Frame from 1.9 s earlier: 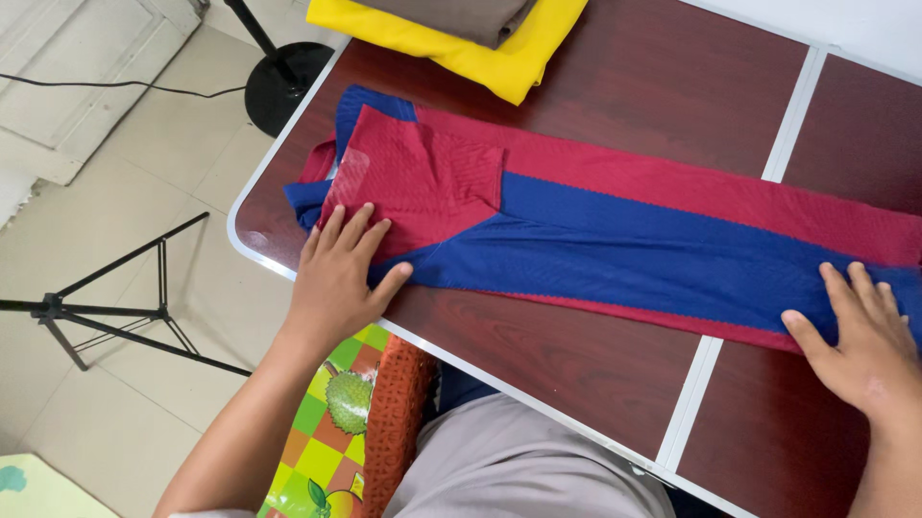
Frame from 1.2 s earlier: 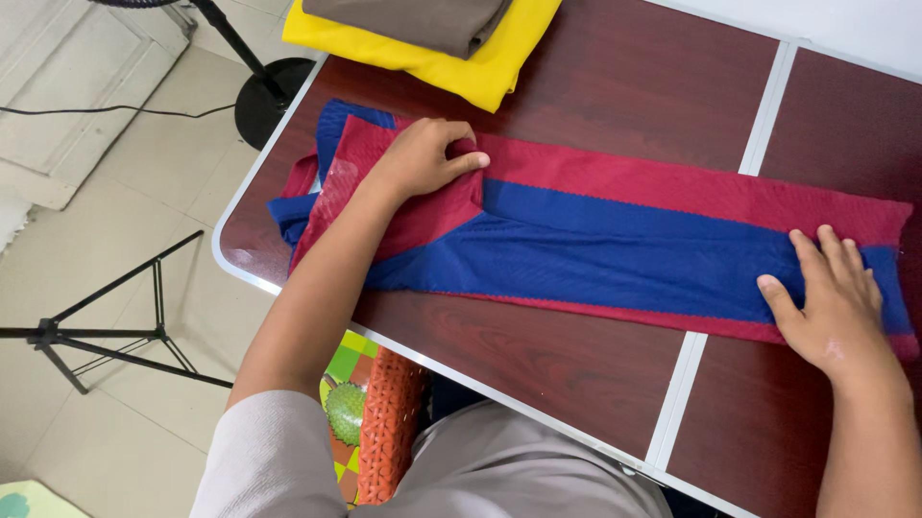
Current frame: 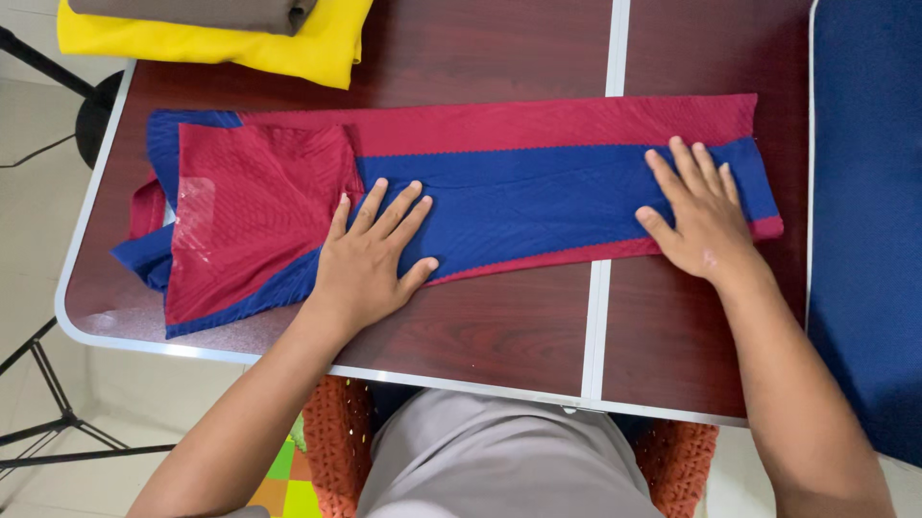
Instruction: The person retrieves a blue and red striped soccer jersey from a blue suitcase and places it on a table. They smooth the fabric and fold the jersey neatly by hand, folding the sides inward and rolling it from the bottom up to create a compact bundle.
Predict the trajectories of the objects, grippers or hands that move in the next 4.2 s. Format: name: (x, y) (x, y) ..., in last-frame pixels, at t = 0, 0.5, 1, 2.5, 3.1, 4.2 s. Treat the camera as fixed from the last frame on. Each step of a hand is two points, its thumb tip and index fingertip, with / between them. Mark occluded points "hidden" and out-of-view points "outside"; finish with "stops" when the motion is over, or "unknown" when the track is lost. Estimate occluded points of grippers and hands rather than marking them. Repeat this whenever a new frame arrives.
blue and red striped soccer jersey: (447, 201) (451, 202) (445, 199) (457, 199) (474, 203) (454, 194)
left hand: (435, 265)/(425, 199) (434, 263)/(424, 196) (353, 260)/(312, 194) (471, 171)/(471, 117) (414, 187)/(392, 126) (478, 291)/(485, 225)
right hand: (637, 211)/(653, 153) (538, 235)/(534, 169) (639, 192)/(660, 131) (652, 145)/(690, 95) (672, 166)/(702, 107) (547, 277)/(545, 209)

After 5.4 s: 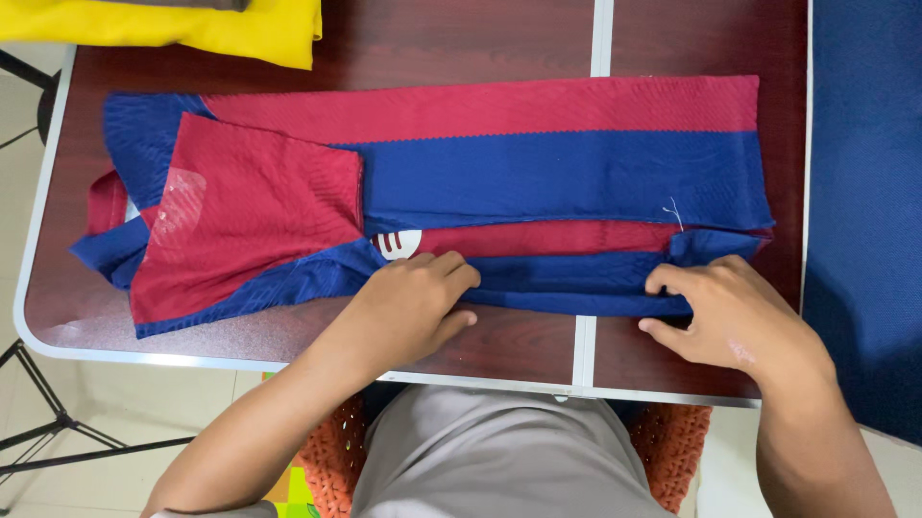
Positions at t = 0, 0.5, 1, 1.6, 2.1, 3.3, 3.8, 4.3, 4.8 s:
blue and red striped soccer jersey: (425, 199) (424, 195) (429, 191) (433, 187) (429, 188) (415, 169) (414, 183) (400, 178) (403, 183)
left hand: (477, 317)/(470, 281) (488, 291)/(477, 246) (400, 190)/(383, 184) (234, 167)/(210, 148) (215, 134)/(168, 117) (429, 248)/(422, 180) (502, 242)/(506, 176) (507, 244)/(512, 179) (507, 249)/(512, 183)
right hand: (640, 327)/(648, 286) (645, 299)/(650, 254) (706, 148)/(730, 147) (670, 126)/(699, 118) (702, 117)/(717, 122) (585, 254)/(615, 175) (554, 215)/(569, 143) (658, 145)/(697, 86) (719, 158)/(755, 141)

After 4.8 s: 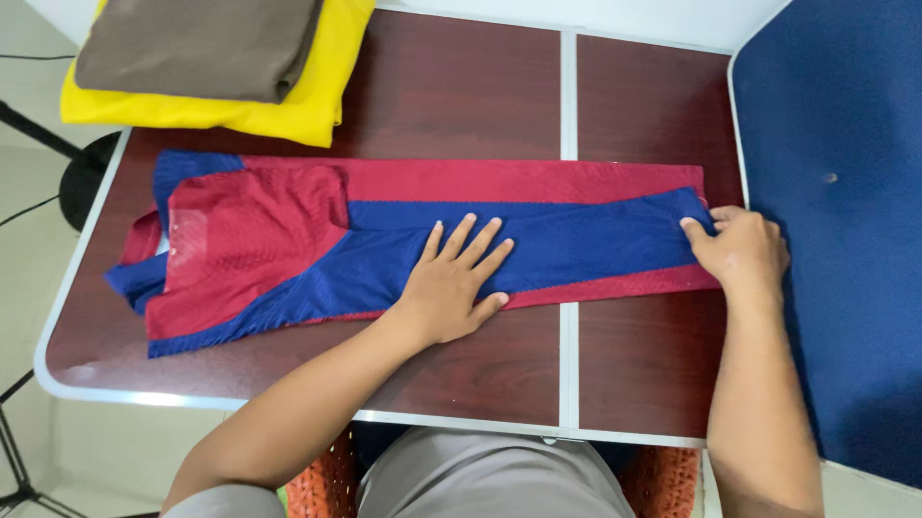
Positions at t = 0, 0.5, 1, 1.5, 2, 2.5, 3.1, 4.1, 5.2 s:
blue and red striped soccer jersey: (411, 240) (432, 238) (424, 240) (452, 247) (473, 268) (398, 255) (385, 252) (391, 248) (402, 241)
left hand: (504, 299)/(508, 241) (505, 302)/(508, 243) (567, 266)/(550, 192) (621, 270)/(580, 186) (525, 189)/(528, 144) (368, 190)/(380, 174) (422, 225)/(421, 188) (405, 193)/(398, 178) (514, 244)/(520, 202)
right hand: (686, 224)/(715, 210) (700, 229)/(695, 232) (708, 215)/(693, 201) (760, 227)/(737, 186) (705, 181)/(679, 133) (440, 205)/(430, 180) (480, 243)/(481, 200) (464, 315)/(470, 313) (529, 255)/(532, 209)

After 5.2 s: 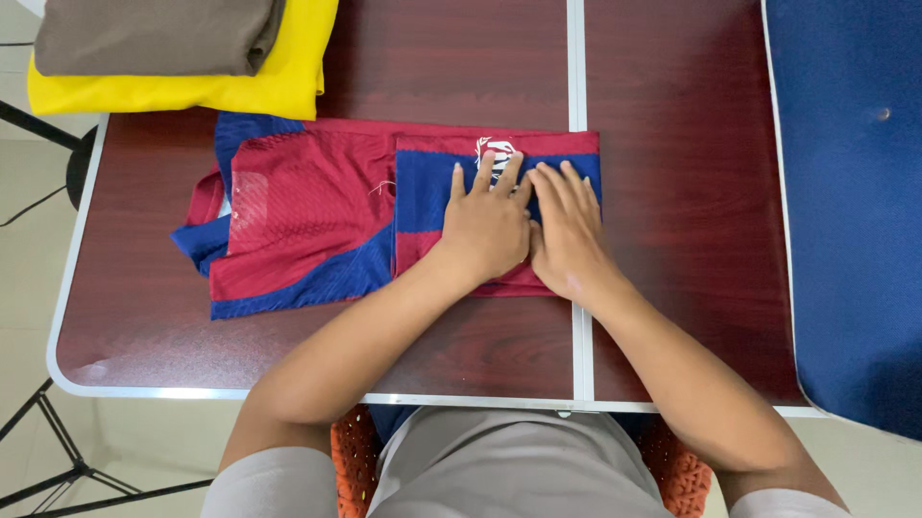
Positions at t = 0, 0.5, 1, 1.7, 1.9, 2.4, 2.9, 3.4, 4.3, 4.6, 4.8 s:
left hand: (519, 210)/(523, 164) (499, 240)/(452, 154) (509, 252)/(436, 149) (511, 253)/(437, 147) (506, 255)/(443, 148) (510, 253)/(439, 152) (510, 260)/(436, 154) (509, 264)/(430, 151) (560, 204)/(490, 126) (555, 103)/(500, 73) (536, 123)/(495, 92)
right hand: (535, 221)/(537, 171) (526, 181)/(519, 129) (462, 189)/(449, 134) (531, 115)/(560, 58) (469, 182)/(464, 125) (479, 197)/(470, 131) (532, 150)/(544, 94) (542, 238)/(541, 163) (505, 154)/(509, 99) (513, 151)/(506, 91) (518, 144)/(515, 92)

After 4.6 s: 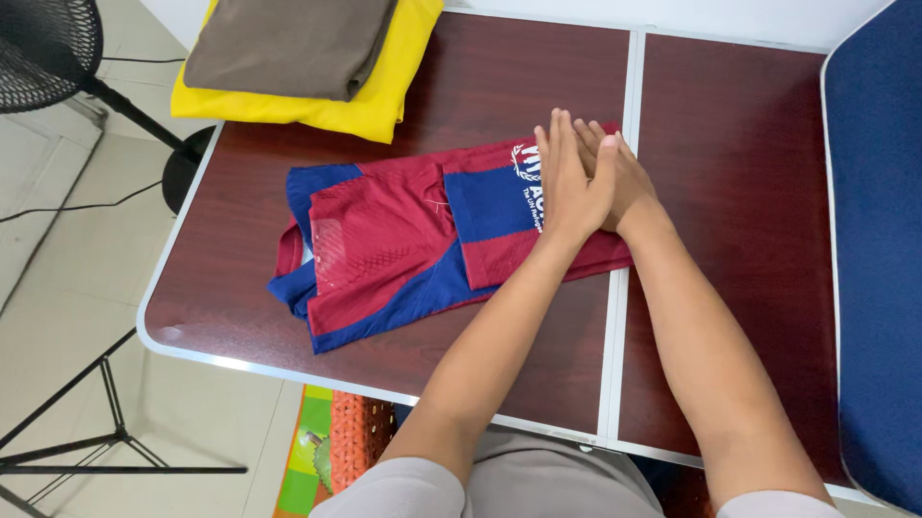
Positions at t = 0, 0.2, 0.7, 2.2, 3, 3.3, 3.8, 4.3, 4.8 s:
left hand: (613, 142)/(565, 113) (593, 158)/(558, 129) (565, 203)/(535, 152) (523, 187)/(493, 149) (560, 230)/(517, 171) (538, 246)/(492, 184) (522, 249)/(483, 186) stops
right hand: (568, 183)/(568, 130) (573, 178)/(575, 131) (566, 174)/(578, 130) (579, 170)/(581, 136) (582, 167)/(586, 133) (580, 169)/(586, 132) (512, 194)/(519, 146) (510, 191)/(509, 144) (529, 171)/(541, 120)

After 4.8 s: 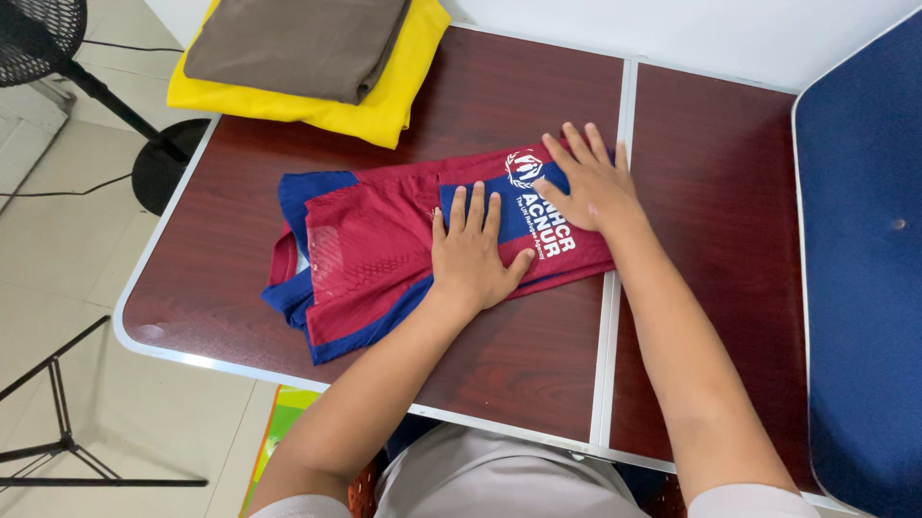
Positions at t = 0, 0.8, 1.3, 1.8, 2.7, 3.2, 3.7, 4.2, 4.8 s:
blue and red striped soccer jersey: (447, 237) (447, 237) (443, 238) (442, 238) (447, 242) (440, 248) (443, 248) (448, 246) (519, 229)
left hand: (529, 255)/(489, 193) (529, 256)/(490, 187) (528, 254)/(487, 194) (529, 257)/(484, 191) (544, 229)/(511, 164) (540, 228)/(509, 164) (544, 233)/(506, 164) (547, 232)/(508, 163) (613, 225)/(581, 157)
right hand: (538, 184)/(551, 135) (479, 221)/(475, 169) (489, 206)/(490, 151) (569, 163)/(588, 112) (541, 200)/(544, 154) (555, 181)/(572, 142) (604, 198)/(626, 159) (623, 198)/(632, 202) (695, 190)/(679, 171)

